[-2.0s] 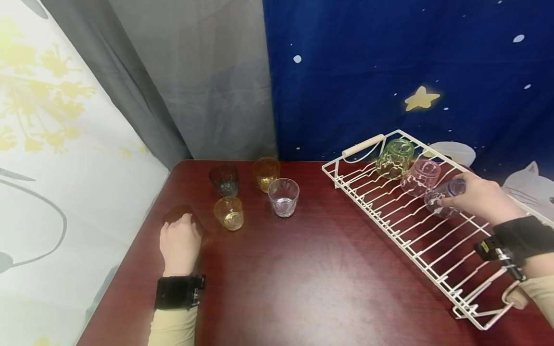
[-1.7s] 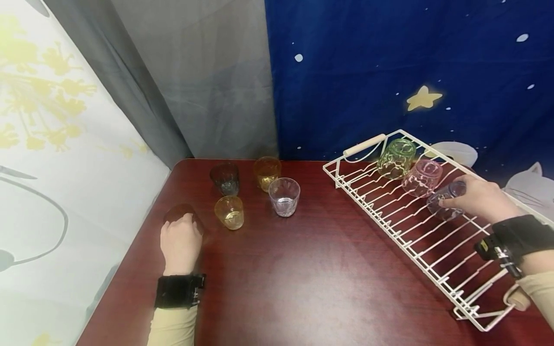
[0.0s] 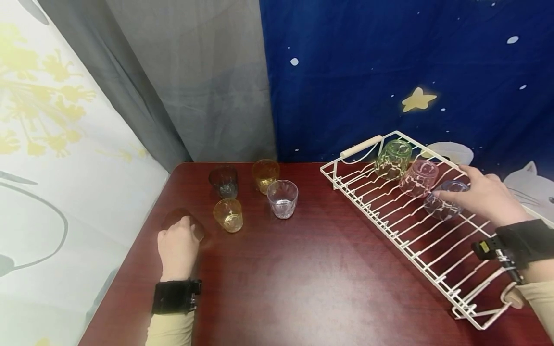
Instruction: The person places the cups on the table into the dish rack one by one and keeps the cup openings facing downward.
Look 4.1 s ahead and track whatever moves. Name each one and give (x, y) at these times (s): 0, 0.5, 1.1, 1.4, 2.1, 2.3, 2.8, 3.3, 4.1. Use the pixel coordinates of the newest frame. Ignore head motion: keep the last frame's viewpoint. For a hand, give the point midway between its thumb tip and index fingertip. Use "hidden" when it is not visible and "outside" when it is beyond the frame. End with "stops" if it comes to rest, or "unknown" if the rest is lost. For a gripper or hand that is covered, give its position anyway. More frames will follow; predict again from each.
tall brown glass cup: (185, 223) (189, 222) (198, 218) (215, 215) (267, 217) (280, 217) (297, 217) (299, 217) (307, 211)
left hand: (194, 225) (195, 221) (202, 218) (217, 216) (262, 214) (271, 216) (287, 220) (289, 220) (291, 216)
right hand: (454, 177) (432, 167) (397, 170) (374, 176) (330, 192) (320, 199) (303, 213) (304, 216) (314, 206)

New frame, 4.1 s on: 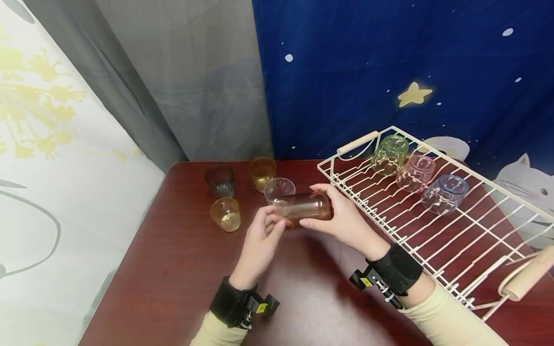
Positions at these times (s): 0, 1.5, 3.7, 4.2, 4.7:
tall brown glass cup: (305, 209) (384, 172) hidden hidden (457, 213)
left hand: (288, 215) (232, 210) (241, 214) stops
right hand: (311, 204) (392, 165) unknown

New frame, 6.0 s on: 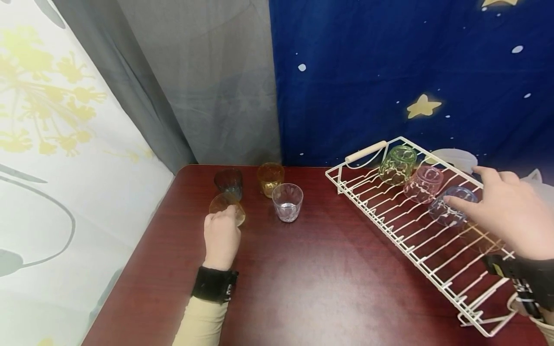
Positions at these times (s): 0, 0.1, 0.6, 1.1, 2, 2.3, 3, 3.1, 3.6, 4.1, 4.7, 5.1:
pale yellow glass cup: (229, 208) (229, 208) (237, 203) (261, 204) (298, 215) (302, 216) (303, 214) (304, 212) (314, 199) (340, 174) (362, 164) (363, 172)
left hand: (237, 217) (236, 216) (245, 207) (263, 206) (292, 219) (295, 220) (297, 216) (298, 215) (300, 207) (296, 202) (300, 206) (301, 208)
right hand: (468, 181) (456, 180) (395, 180) (353, 187) (313, 212) (311, 214) (311, 213) (312, 212) (320, 196) (347, 169) (367, 157) (367, 165)

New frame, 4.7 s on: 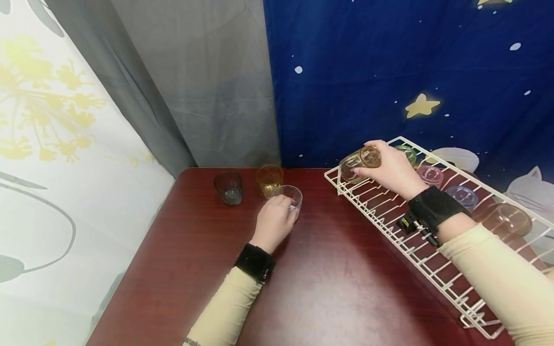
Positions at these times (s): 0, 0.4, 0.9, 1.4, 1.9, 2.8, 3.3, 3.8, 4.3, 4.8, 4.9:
pale yellow glass cup: (359, 164) (362, 173) (359, 178) stops
clear glass cup: (290, 200) (290, 200) (290, 200) (290, 200) (290, 200) (281, 197) (290, 199) (307, 204) (312, 209) stops
right hand: (365, 157) (366, 166) (361, 172) (360, 174) (359, 174) (349, 155) (337, 167) (329, 182) (319, 196) (316, 200) (316, 201)

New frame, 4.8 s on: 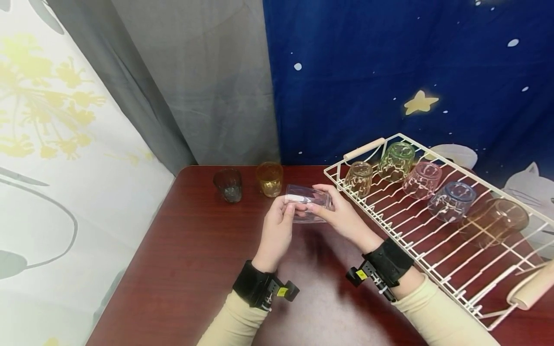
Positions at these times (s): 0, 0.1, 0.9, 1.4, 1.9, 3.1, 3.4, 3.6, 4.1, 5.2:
clear glass cup: (308, 204) (308, 204) (310, 194) (310, 190) (326, 179) (385, 180) (384, 186) (384, 189) (381, 194) (380, 195)
left hand: (301, 203) (301, 203) (303, 200) (304, 199) (294, 195) (242, 182) (240, 181) (241, 183) stops
right hand: (316, 197) (316, 197) (319, 187) (320, 182) (335, 171) (390, 171) (387, 176) (386, 181) (381, 186) (378, 188)

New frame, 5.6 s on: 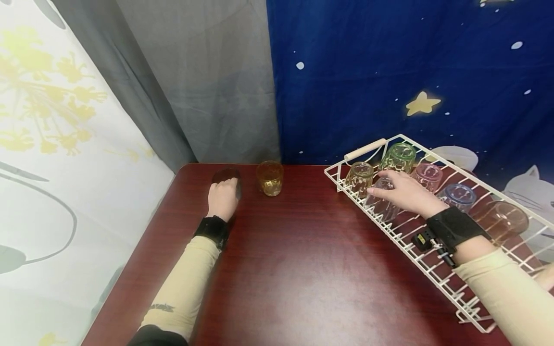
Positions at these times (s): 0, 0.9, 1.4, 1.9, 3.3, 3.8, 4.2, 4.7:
dark gray glass cup: (228, 179) (245, 171) (278, 183) (300, 197) (314, 190) (337, 180) (366, 179) (412, 182)
left hand: (239, 187) (254, 172) (278, 181) (294, 195) (305, 191) (298, 182) (287, 179) (286, 177)
right hand: (378, 181) (344, 157) (323, 175) (311, 191) (325, 181) (346, 171) (373, 169) (417, 173)

